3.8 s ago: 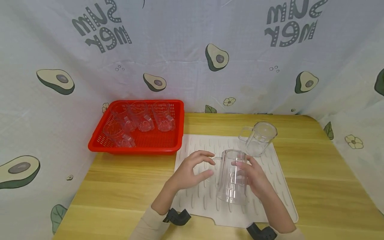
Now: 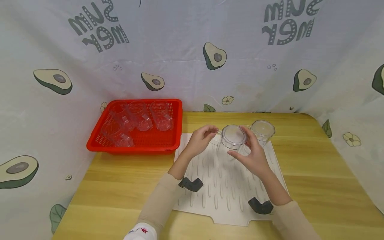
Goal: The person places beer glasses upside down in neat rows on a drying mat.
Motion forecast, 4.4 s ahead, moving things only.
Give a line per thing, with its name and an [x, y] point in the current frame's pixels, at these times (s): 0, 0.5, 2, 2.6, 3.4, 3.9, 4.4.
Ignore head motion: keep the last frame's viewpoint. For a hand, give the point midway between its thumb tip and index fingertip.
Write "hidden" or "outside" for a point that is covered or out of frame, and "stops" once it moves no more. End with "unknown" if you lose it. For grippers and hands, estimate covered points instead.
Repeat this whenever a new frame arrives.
left hand: [224, 132] [225, 129] [218, 128] [211, 139] [185, 142] [141, 137] [130, 138]
right hand: [243, 140] [241, 136] [243, 138] [247, 152] [266, 176] [271, 186] [268, 192]

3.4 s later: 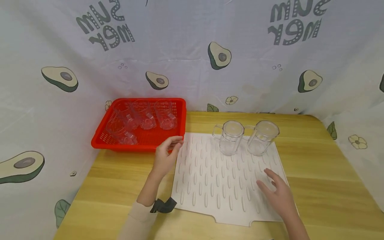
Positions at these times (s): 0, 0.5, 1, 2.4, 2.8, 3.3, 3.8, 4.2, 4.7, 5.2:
clear beer mug: [121, 133] [121, 133] [119, 130] [121, 128] [122, 126] [127, 123] [141, 119] [153, 121] [167, 125] [183, 132]
left hand: [188, 141] [145, 135] [134, 137] [119, 130] [116, 126] [120, 123] [132, 122] [143, 125] [156, 128] [173, 133]
right hand: [269, 177] [274, 188] [271, 193] unknown

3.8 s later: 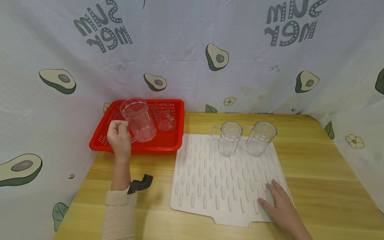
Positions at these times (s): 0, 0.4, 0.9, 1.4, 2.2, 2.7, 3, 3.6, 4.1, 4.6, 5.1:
clear beer mug: [139, 121] [151, 122] [165, 126] [181, 133] [202, 143] [210, 148] [213, 151] [220, 154] stops
left hand: [130, 123] [141, 126] [154, 129] [171, 134] [191, 141] [200, 146] [203, 148] [210, 151] stops

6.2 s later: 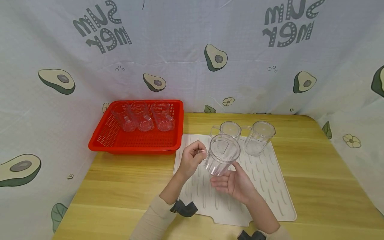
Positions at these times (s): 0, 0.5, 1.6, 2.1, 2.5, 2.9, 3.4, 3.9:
clear beer mug: [221, 156] [228, 166] [229, 172] [228, 175] [228, 178] [227, 179] [227, 178] [225, 174]
left hand: [212, 155] [216, 164] [213, 159] [213, 155] [215, 159] [216, 161] stops
right hand: [231, 167] [237, 156] [240, 154] [239, 156] [239, 158] [238, 163] [238, 166] [235, 163]

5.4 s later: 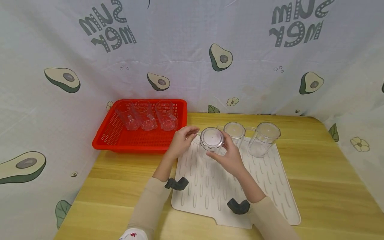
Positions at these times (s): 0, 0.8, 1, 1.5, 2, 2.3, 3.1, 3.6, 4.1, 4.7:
clear beer mug: [211, 146] [206, 141] stops
left hand: [205, 132] [202, 130] [202, 129] [201, 128] [198, 127] [193, 128] [184, 126] [183, 123] [180, 121] [179, 121]
right hand: [221, 142] [217, 138] [216, 137] [217, 136] [220, 142] [223, 148] [240, 167] [267, 175] [281, 183] [277, 187]

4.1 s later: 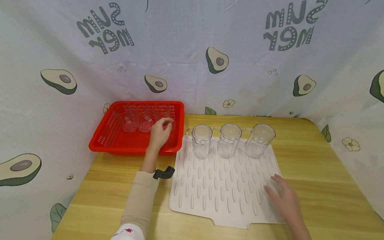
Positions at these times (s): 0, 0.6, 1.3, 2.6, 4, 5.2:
clear beer mug: [163, 115] [163, 115] [167, 118] [169, 122] [183, 119] [212, 147]
left hand: [177, 122] [177, 122] [182, 122] [166, 118] [167, 123] [194, 145]

